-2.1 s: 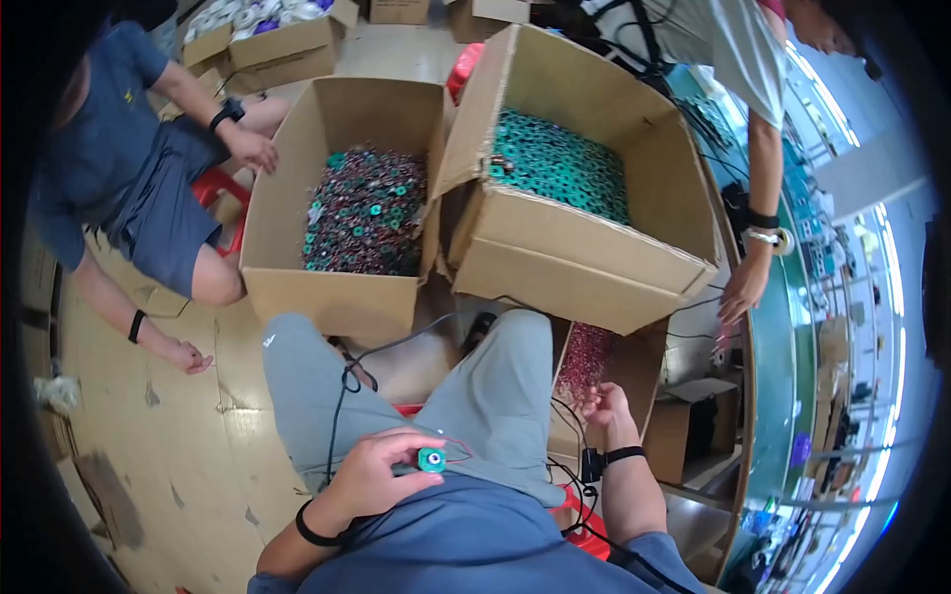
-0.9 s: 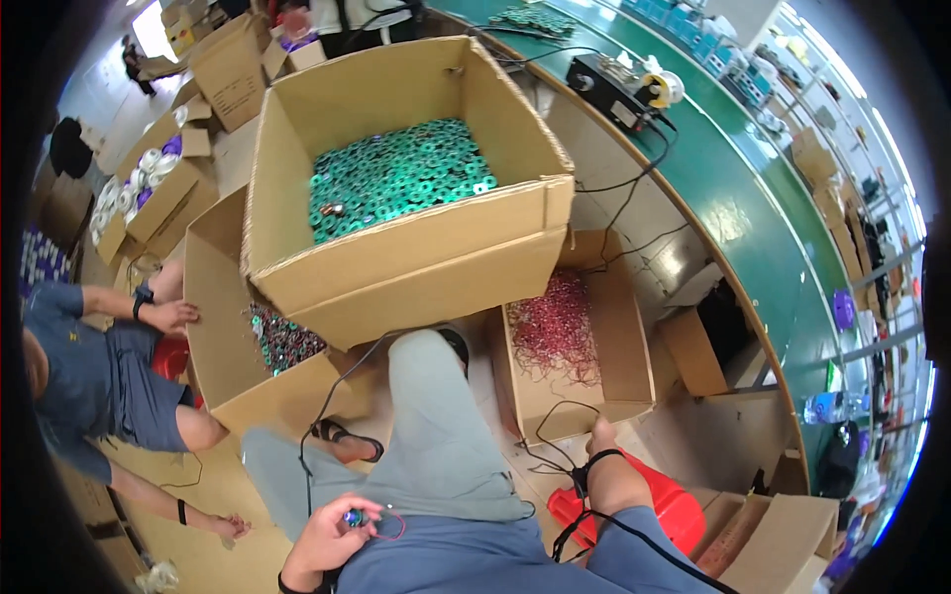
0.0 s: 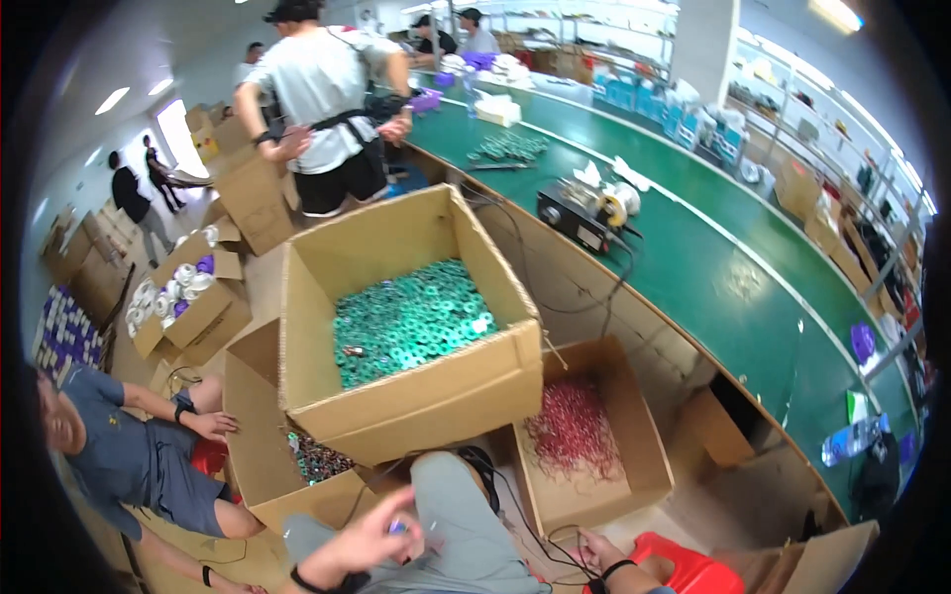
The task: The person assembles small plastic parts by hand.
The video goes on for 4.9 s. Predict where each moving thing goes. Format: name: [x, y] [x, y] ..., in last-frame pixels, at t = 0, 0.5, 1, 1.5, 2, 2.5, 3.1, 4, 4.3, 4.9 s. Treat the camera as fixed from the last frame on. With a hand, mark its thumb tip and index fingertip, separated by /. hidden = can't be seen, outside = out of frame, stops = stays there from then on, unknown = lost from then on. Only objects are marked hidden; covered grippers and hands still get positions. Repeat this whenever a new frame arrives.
small green motor stator with wire leads: [398, 527] [399, 410] [368, 547] [363, 551] [356, 543] [322, 544] [291, 520] [165, 535] [163, 540] [155, 587]
cardboard box of red wire scraps: [587, 438] [610, 436] [599, 439] [598, 435] [608, 477] [607, 479] [592, 477] outside outside hidden
left hand: [409, 536]/[412, 488] [405, 426]/[396, 360] [384, 557]/[382, 515] [375, 557]/[371, 523] [364, 555]/[364, 516] [330, 552]/[332, 513] [296, 530]/[307, 496] [160, 541]/[183, 520] [160, 551]/[183, 531] unknown
right hand: [579, 530]/[578, 539] [581, 531]/[575, 544] [589, 519]/[581, 529] [587, 507]/[579, 508] [617, 521]/[606, 520] [638, 548]/[633, 544] [685, 550]/[702, 532] unknown

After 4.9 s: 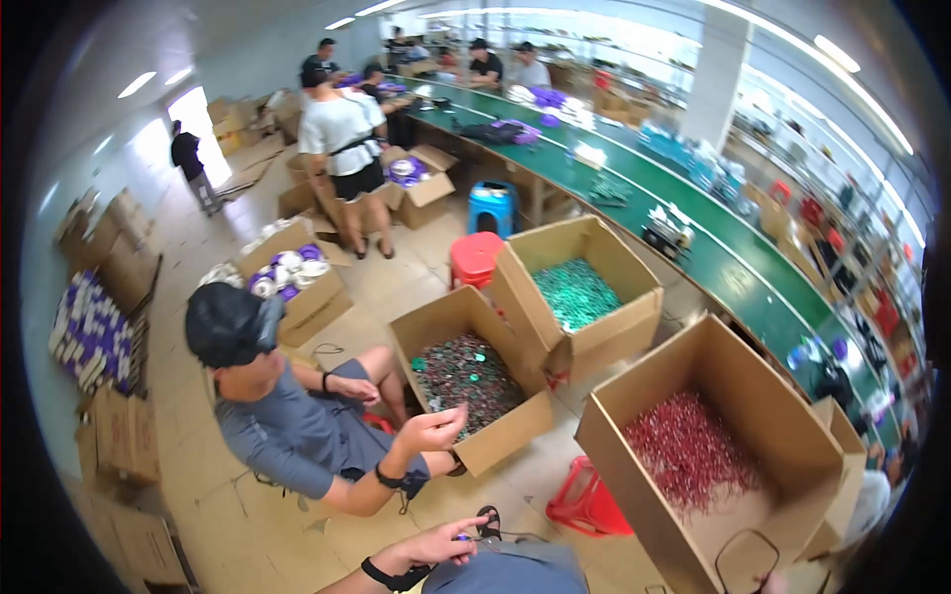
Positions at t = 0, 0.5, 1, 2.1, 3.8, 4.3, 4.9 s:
small green motor stator with wire leads: [462, 538] outside outside hidden [487, 577] [488, 560] [536, 463]
cardboard box of red wire scraps: [710, 453] [662, 507] [523, 562] [449, 582] stops
left hand: [473, 546]/[485, 520] outside outside unknown
right hand: [769, 565]/[766, 562] outside outside outside [621, 575]/[615, 566] [602, 508]/[598, 502] [574, 424]/[566, 424]

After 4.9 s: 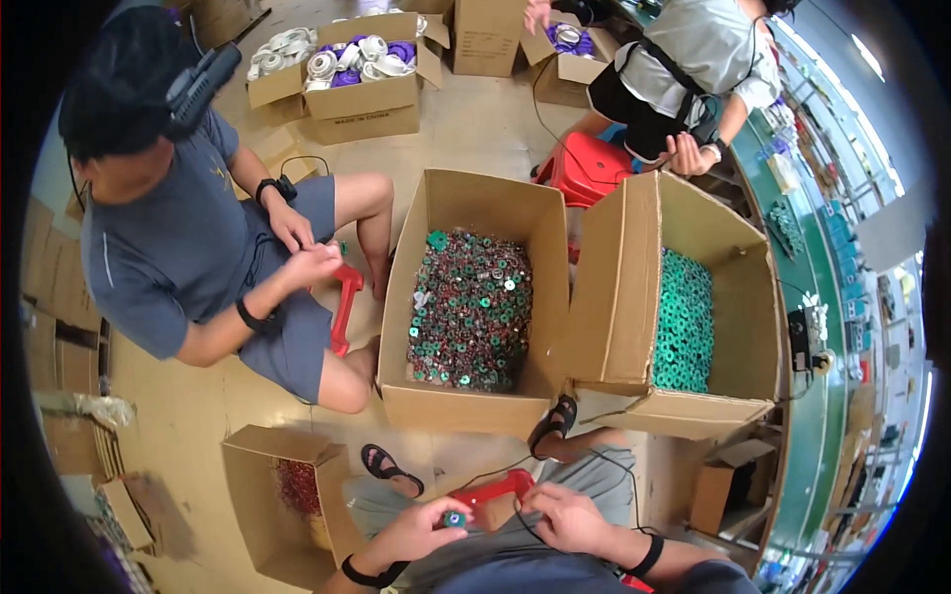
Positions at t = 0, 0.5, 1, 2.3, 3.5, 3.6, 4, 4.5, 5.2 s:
small green motor stator with wire leads: [453, 518] [515, 519] [529, 537] [532, 505] [537, 517] [536, 519] [542, 518] stops
left hand: [462, 533]/[468, 516] [524, 528]/[517, 503] [534, 544]/[529, 517] [534, 517]/[537, 491] [540, 525]/[540, 497] [538, 526]/[539, 498] [538, 524]/[540, 501] [546, 528]/[548, 508] [547, 525]/[550, 507]
right hand: [541, 519]/[532, 511] [543, 525]/[534, 512] [560, 539]/[562, 534] [572, 508]/[574, 506] [579, 520]/[582, 521] [579, 520]/[582, 521] [574, 529]/[574, 528] [580, 530]/[580, 528] [581, 534]/[577, 533]

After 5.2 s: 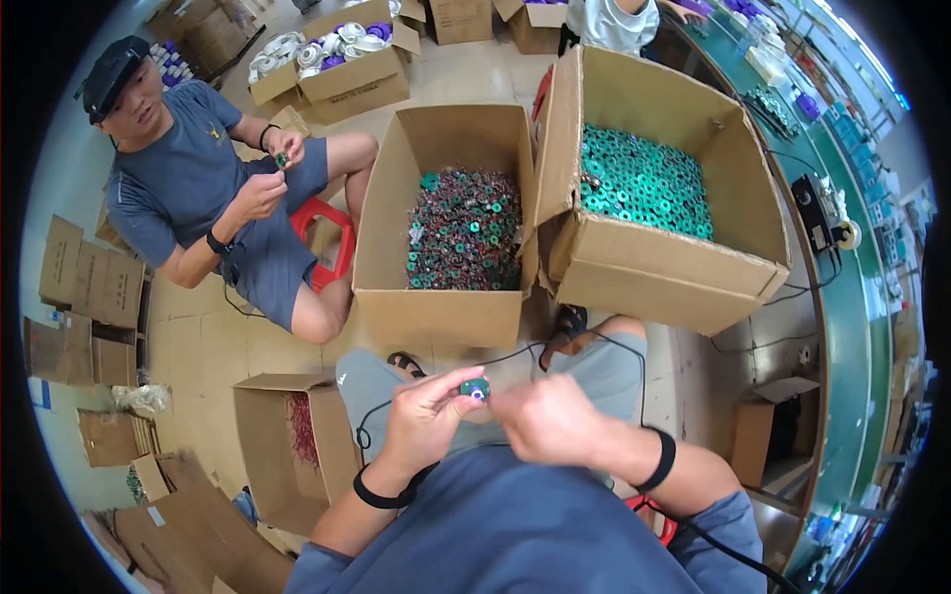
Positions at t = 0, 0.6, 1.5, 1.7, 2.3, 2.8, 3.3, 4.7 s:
small green motor stator with wire leads: [474, 391] [485, 388] [483, 397] [481, 402] [482, 406] [478, 402] [482, 409] [465, 361]
left hand: [476, 400]/[479, 373] [482, 397]/[487, 369] [484, 402]/[486, 374] [483, 405]/[485, 377] [483, 412]/[484, 383] [482, 413]/[486, 384] [483, 416]/[486, 390] [468, 374]/[465, 348]
right hand: [518, 414]/[511, 410] [519, 411]/[519, 413] [522, 409]/[518, 409] [524, 403]/[525, 405] [523, 415]/[519, 414] [523, 417]/[520, 418] [515, 429]/[522, 432] [494, 390]/[492, 393]

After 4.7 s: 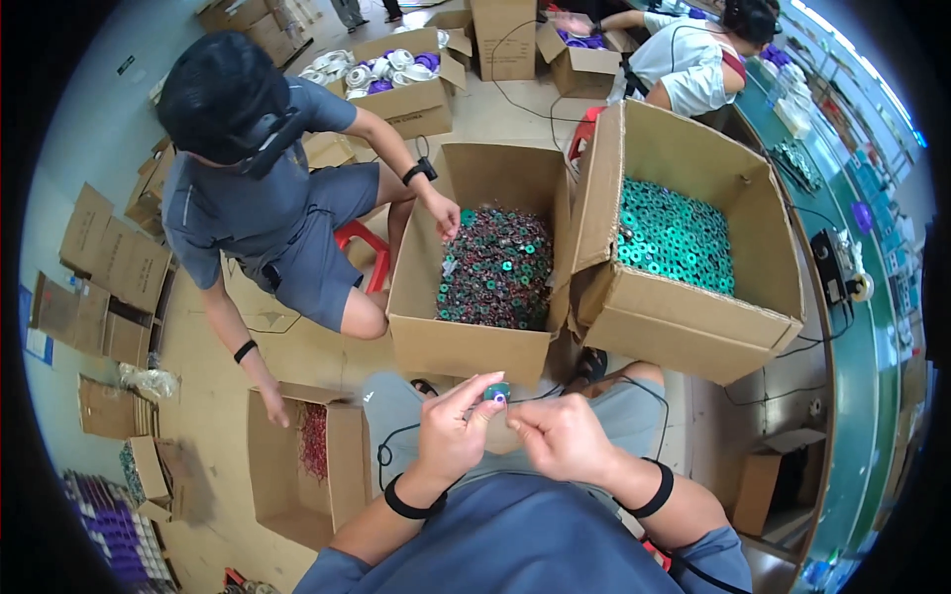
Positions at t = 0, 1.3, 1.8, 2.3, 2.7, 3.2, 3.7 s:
small green motor stator with wire leads: [496, 392] [444, 357] [413, 394] [522, 423] [454, 418] [482, 412] [533, 452]
left hand: [498, 404]/[496, 380] [445, 360]/[451, 338] [403, 399]/[415, 376] [506, 427]/[528, 408] [451, 415]/[465, 408] [321, 444]/[322, 440] [330, 465]/[323, 463]
right hand: [522, 420]/[519, 423] [518, 431]/[515, 430] [569, 405]/[566, 404] [518, 393]/[516, 392] [462, 442]/[441, 404] [482, 436]/[473, 404] [534, 465]/[522, 442]

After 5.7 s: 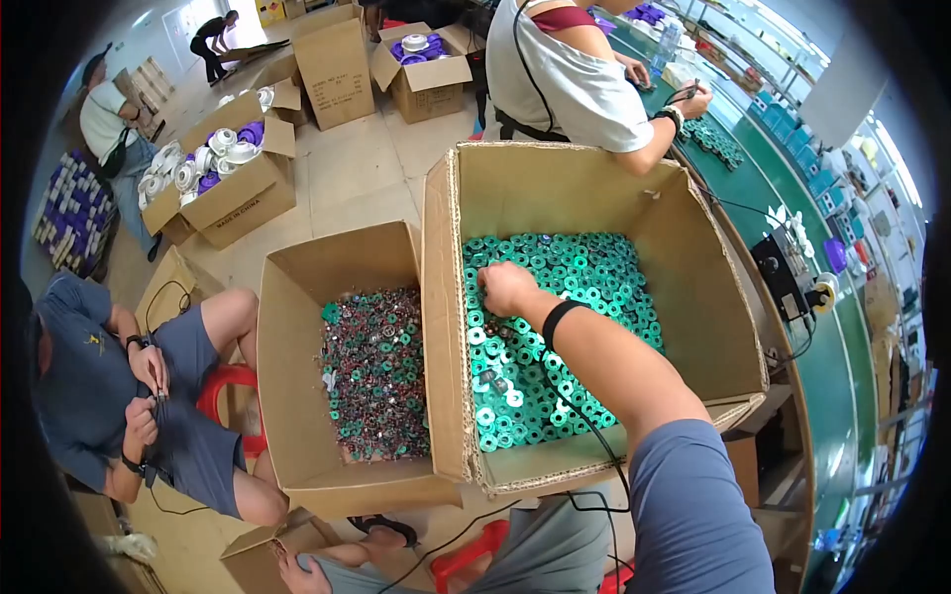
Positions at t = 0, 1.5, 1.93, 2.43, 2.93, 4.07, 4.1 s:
small green motor stator with wire leads: [484, 282] [484, 254] hidden hidden hidden hidden hidden
small green motor stator with copper coils: [495, 382] [495, 382] [495, 382] [537, 347] [496, 384] [497, 375] [498, 374]
left hand: [313, 557]/[283, 544] [306, 558]/[290, 552] [308, 557]/[291, 552] [316, 560]/[302, 555] [302, 572]/[289, 565] [303, 565]/[291, 559] [302, 565]/[291, 559]
right hand: [493, 296]/[486, 289] [483, 282]/[483, 266] [502, 337]/[492, 320] [532, 365]/[540, 357] [515, 398]/[504, 388] [497, 394]/[505, 372] [496, 394]/[505, 374]

